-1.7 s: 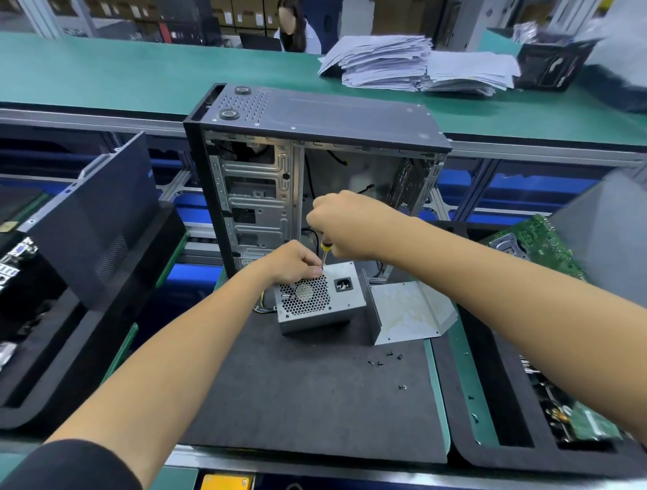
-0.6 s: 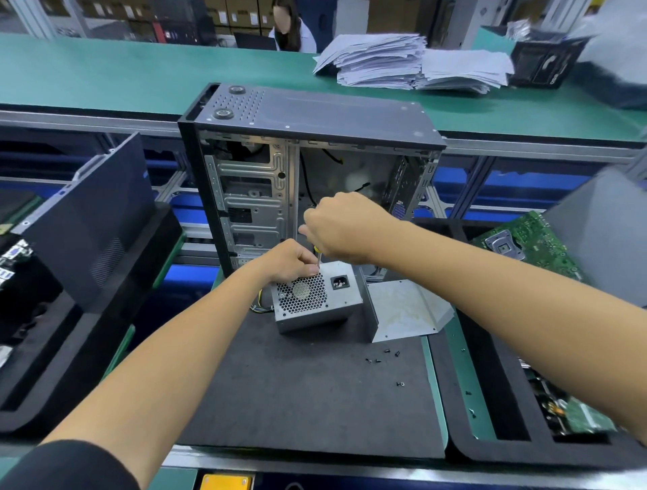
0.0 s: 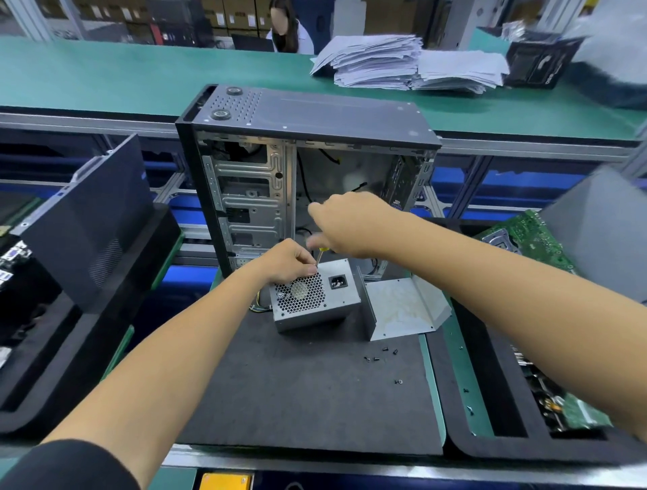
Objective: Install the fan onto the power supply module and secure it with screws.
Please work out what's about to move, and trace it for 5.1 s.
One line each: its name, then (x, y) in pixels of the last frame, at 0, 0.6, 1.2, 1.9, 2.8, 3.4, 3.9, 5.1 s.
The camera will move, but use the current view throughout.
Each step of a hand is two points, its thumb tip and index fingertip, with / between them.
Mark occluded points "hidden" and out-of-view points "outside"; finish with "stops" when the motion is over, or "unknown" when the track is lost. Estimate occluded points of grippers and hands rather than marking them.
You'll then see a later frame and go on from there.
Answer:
yellow and black screwdriver: (321, 250) (322, 247) (334, 228) (362, 340) (335, 271) (285, 258) (276, 265) (297, 230)
left hand: (316, 268)/(316, 274) (316, 268)/(316, 271) (318, 268)/(321, 271) (316, 264)/(310, 264) (293, 285)/(283, 272) (279, 288)/(275, 271) (276, 277)/(279, 271) (271, 272)/(280, 278)
right hand: (310, 231)/(328, 222) (325, 232)/(333, 226) (323, 217)/(339, 219) (375, 344)/(370, 338) (329, 290)/(327, 294) (276, 271)/(273, 273) (275, 265)/(271, 268) (288, 205)/(299, 221)

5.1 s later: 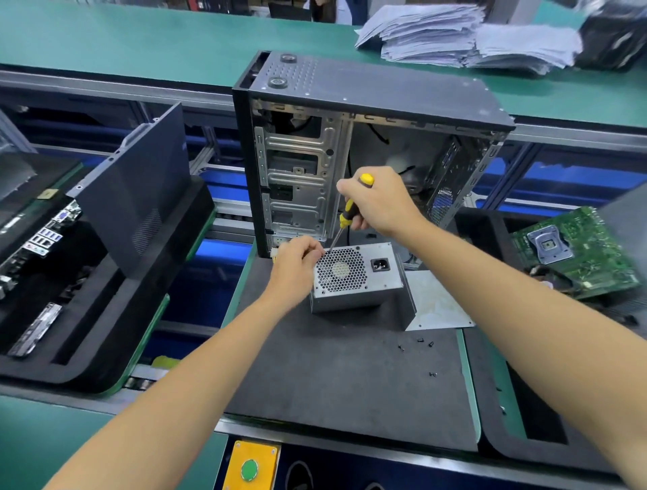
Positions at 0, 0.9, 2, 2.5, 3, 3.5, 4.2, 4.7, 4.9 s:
yellow and black screwdriver: (349, 210) (354, 215) (349, 212) (341, 212) (329, 218) (320, 235) (320, 240) (321, 231) (320, 242)
right hand: (342, 183)/(352, 200) (353, 189)/(355, 205) (344, 192)/(350, 205) (332, 188)/(342, 202) (307, 214)/(320, 213) (309, 219)/(318, 215) (323, 223)/(318, 212) (328, 217)/(324, 213) (311, 203)/(331, 211)

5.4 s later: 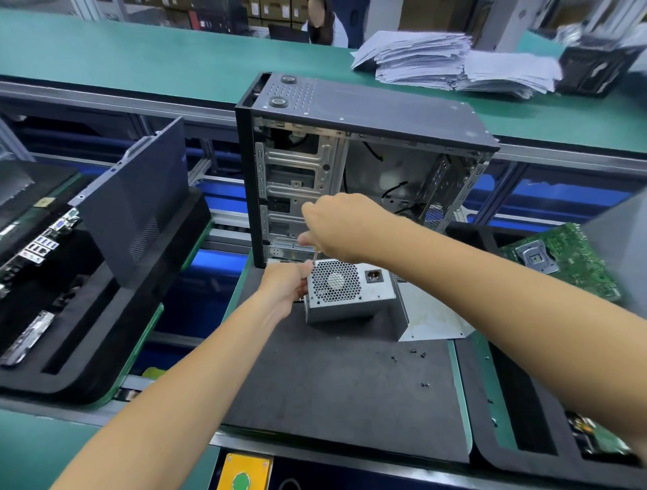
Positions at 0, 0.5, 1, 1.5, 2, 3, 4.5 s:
yellow and black screwdriver: (315, 253) (316, 255) (322, 243) (321, 244) (327, 223) hidden (378, 217)
left hand: (310, 265)/(312, 266) (310, 263)/(308, 268) (310, 263)/(308, 269) (311, 262)/(308, 269) (309, 258)/(307, 274) (341, 284)/(358, 274) (356, 267)/(364, 264)
right hand: (303, 228)/(323, 225) (314, 234)/(320, 225) (329, 232)/(324, 224) (327, 227)/(325, 221) (318, 190)/(346, 202) (428, 348)/(428, 343) (377, 176)/(370, 173)

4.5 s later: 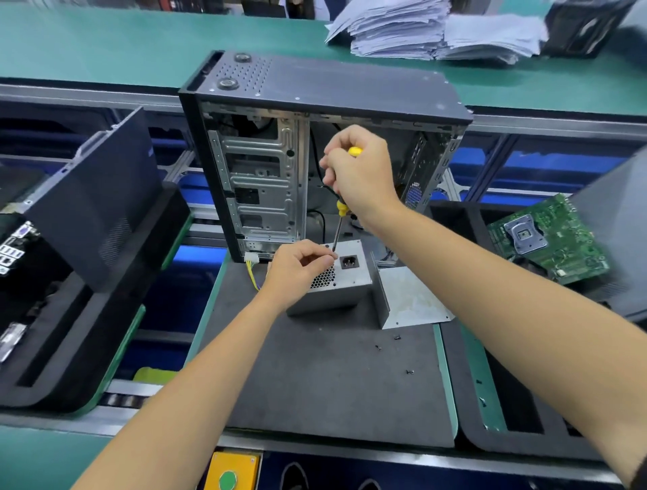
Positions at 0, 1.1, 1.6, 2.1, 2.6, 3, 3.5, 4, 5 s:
yellow and black screwdriver: (343, 205) (351, 214) (346, 227) (343, 234) (343, 249) (342, 270) (344, 263) (344, 274) (343, 275)
small screw: (334, 254) (331, 258) (335, 267) (336, 277) (335, 280) (339, 282) (344, 284) hidden hidden
left hand: (329, 258)/(335, 255) (328, 258)/(331, 263) (333, 271)/(333, 270) (334, 283)/(336, 280) (330, 285)/(334, 283) stops
right hand: (339, 160)/(330, 158) (336, 186)/(353, 189) (342, 216)/(339, 217) (338, 237)/(338, 239) (346, 245)/(338, 243) (330, 246)/(338, 241) (337, 237)/(346, 237) (331, 229)/(354, 237) (338, 228)/(348, 236)

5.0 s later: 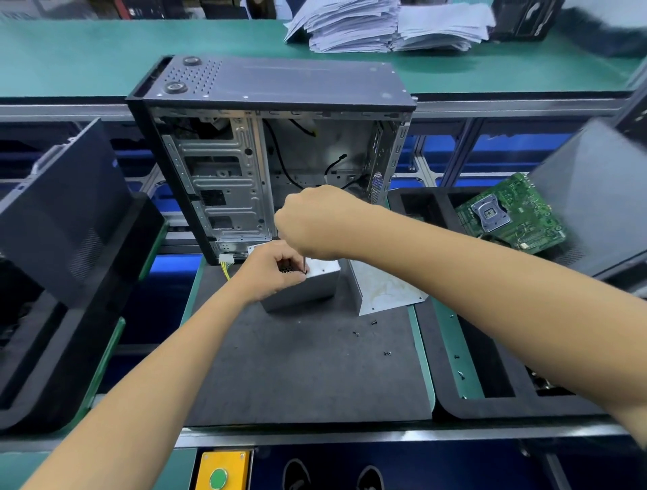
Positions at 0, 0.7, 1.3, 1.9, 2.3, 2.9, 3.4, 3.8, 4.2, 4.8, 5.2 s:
yellow and black screwdriver: (304, 264) (303, 263) (300, 260) (300, 254) (301, 254) (301, 261) (300, 255) (300, 249) (302, 249) (300, 255) (298, 223)
right hand: (296, 220)/(305, 226) (295, 231)/(303, 223) (296, 235)/(292, 221) (302, 234)/(291, 224) (286, 223)/(301, 222) (282, 221)/(303, 224) (291, 217)/(307, 219) (294, 226)/(306, 223) (295, 229)/(300, 222) (285, 229)/(306, 226) (278, 218)/(301, 219)

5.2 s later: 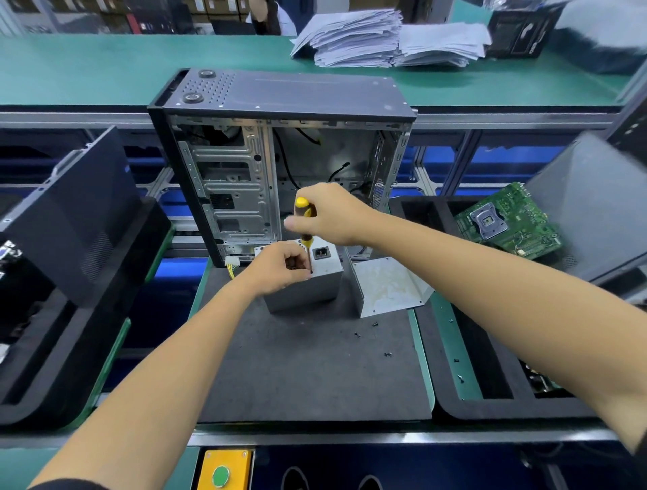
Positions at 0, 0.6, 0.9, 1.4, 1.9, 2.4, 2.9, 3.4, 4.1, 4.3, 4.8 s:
yellow and black screwdriver: (304, 224) (370, 259) (375, 301) (370, 309) (369, 309) (372, 297) (323, 242) (309, 255) (301, 262) stops
left hand: (306, 273)/(307, 272) (318, 262)/(315, 265) (327, 246)/(312, 262) (325, 248)/(313, 263) (326, 249)/(312, 261) (320, 253)/(311, 264) (297, 251)/(284, 242) (267, 267)/(266, 269) (271, 289)/(276, 285) (266, 288)/(274, 284) (269, 294)/(273, 286)
right hand: (285, 219)/(307, 220) (380, 263)/(379, 268) (384, 322)/(390, 311) (378, 326)/(381, 320) (378, 328)/(389, 320) (385, 310)/(388, 310) (295, 242)/(299, 246) (271, 247)/(273, 251) (263, 262)/(266, 268) (265, 261)/(272, 265) (266, 262)/(274, 266)

